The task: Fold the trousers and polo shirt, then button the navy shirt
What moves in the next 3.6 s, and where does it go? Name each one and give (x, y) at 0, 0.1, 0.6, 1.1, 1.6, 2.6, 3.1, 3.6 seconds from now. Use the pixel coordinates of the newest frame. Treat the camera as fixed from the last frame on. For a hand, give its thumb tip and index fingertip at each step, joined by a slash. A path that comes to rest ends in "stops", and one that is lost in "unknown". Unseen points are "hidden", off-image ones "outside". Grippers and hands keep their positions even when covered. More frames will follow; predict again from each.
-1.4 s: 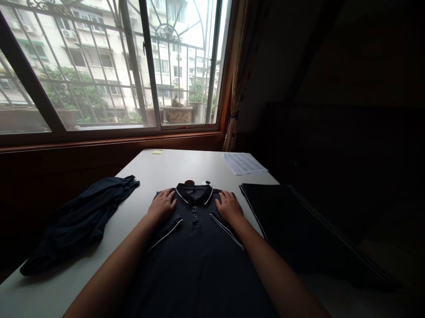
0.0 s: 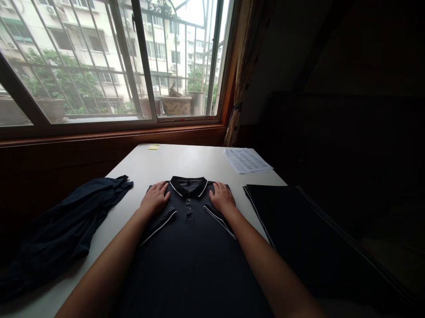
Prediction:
navy polo shirt with white trim: (189, 253) (189, 252) (189, 246) stops
left hand: (170, 192)/(169, 184) (170, 191)/(168, 183) (169, 186)/(167, 178) (169, 183)/(167, 176) (168, 182)/(166, 175) (163, 186)/(163, 178) (138, 216)/(137, 203) (133, 252)/(136, 227)
right hand: (211, 191)/(214, 184) (211, 190)/(213, 183) (208, 185)/(211, 178) (208, 182)/(209, 176) (205, 181)/(206, 176) (211, 188)/(213, 180) (235, 215)/(236, 202) (256, 266)/(249, 244)

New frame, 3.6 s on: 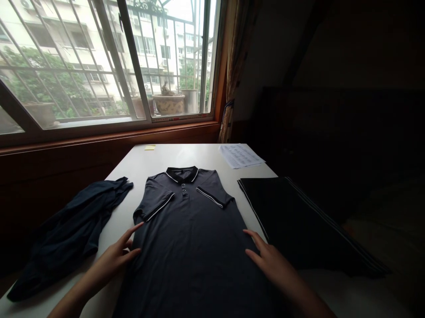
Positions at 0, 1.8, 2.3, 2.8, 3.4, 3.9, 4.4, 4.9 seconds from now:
navy polo shirt with white trim: (189, 239) (210, 247) (197, 247) (198, 248) (195, 242) (195, 227) (194, 222) (200, 227)
left hand: (139, 246)/(140, 224) (139, 201)/(138, 193) (82, 265)/(94, 249) unknown
right hand: (249, 248)/(243, 231) (296, 247)/(292, 224) (255, 204)/(248, 191) (245, 191)/(240, 184) (261, 194)/(258, 189) (242, 175)/(243, 168) (244, 174)/(244, 164) (254, 210)/(255, 200)

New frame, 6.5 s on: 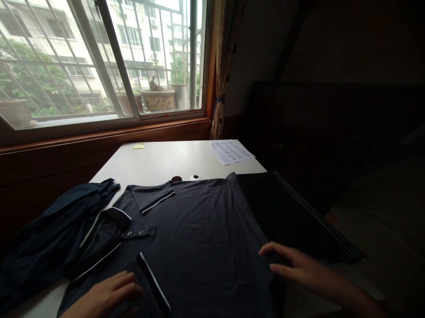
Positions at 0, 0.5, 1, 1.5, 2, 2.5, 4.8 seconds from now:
navy polo shirt with white trim: (187, 240) (187, 240) (187, 234) (188, 230) (190, 228) (190, 228) hidden
left hand: (131, 296)/(140, 292) (132, 199)/(132, 195) (136, 190)/(135, 185) (134, 185)/(132, 185) (139, 183)/(139, 180) (137, 228)/(142, 222) unknown
right hand: (273, 264)/(261, 254) (288, 276)/(281, 269) (233, 177)/(237, 176) (242, 171)/(242, 170) (244, 172)/(244, 172) (248, 216)/(247, 200) unknown

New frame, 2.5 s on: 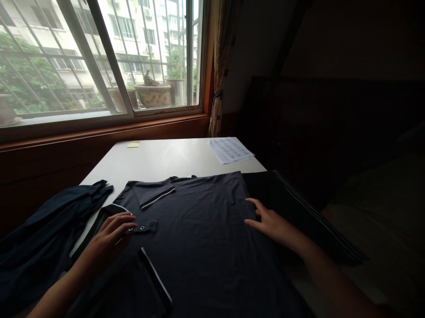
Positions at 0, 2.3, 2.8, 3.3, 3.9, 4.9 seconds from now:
navy polo shirt with white trim: (188, 232) hidden hidden (191, 243) (189, 234) (190, 234)

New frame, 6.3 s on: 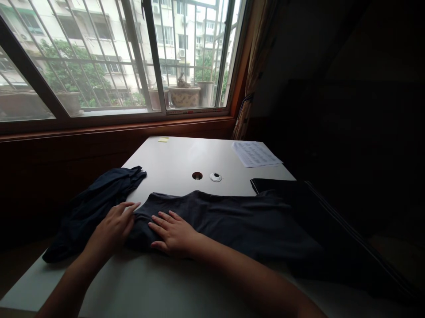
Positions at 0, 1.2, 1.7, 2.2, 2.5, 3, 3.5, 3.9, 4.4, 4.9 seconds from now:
navy polo shirt with white trim: (211, 226) (216, 226) (199, 243) (185, 254) (184, 253) (185, 251) (185, 251) (185, 251) (185, 251) (175, 253)
left hand: (134, 218)/(141, 205) (142, 250)/(157, 234) (109, 255)/(128, 251) unknown
right hand: (152, 246)/(150, 223) (292, 229)/(295, 219) (293, 255)/(290, 238) (266, 222)/(261, 220) (257, 218)/(255, 216) (259, 212)/(255, 208) (242, 222)/(237, 211) (226, 234)/(227, 213) (235, 232)/(240, 212) (236, 233)/(240, 213)

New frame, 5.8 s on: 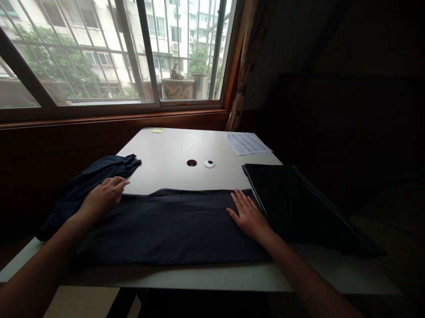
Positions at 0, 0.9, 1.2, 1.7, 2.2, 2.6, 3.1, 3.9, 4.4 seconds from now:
left hand: (125, 190)/(133, 185) (169, 205)/(172, 188) (148, 211)/(152, 194) (106, 238)/(112, 216) (122, 233)/(129, 212) (177, 234)/(180, 214) (153, 238)/(153, 214) (122, 213)/(120, 197) (174, 217)/(180, 201)

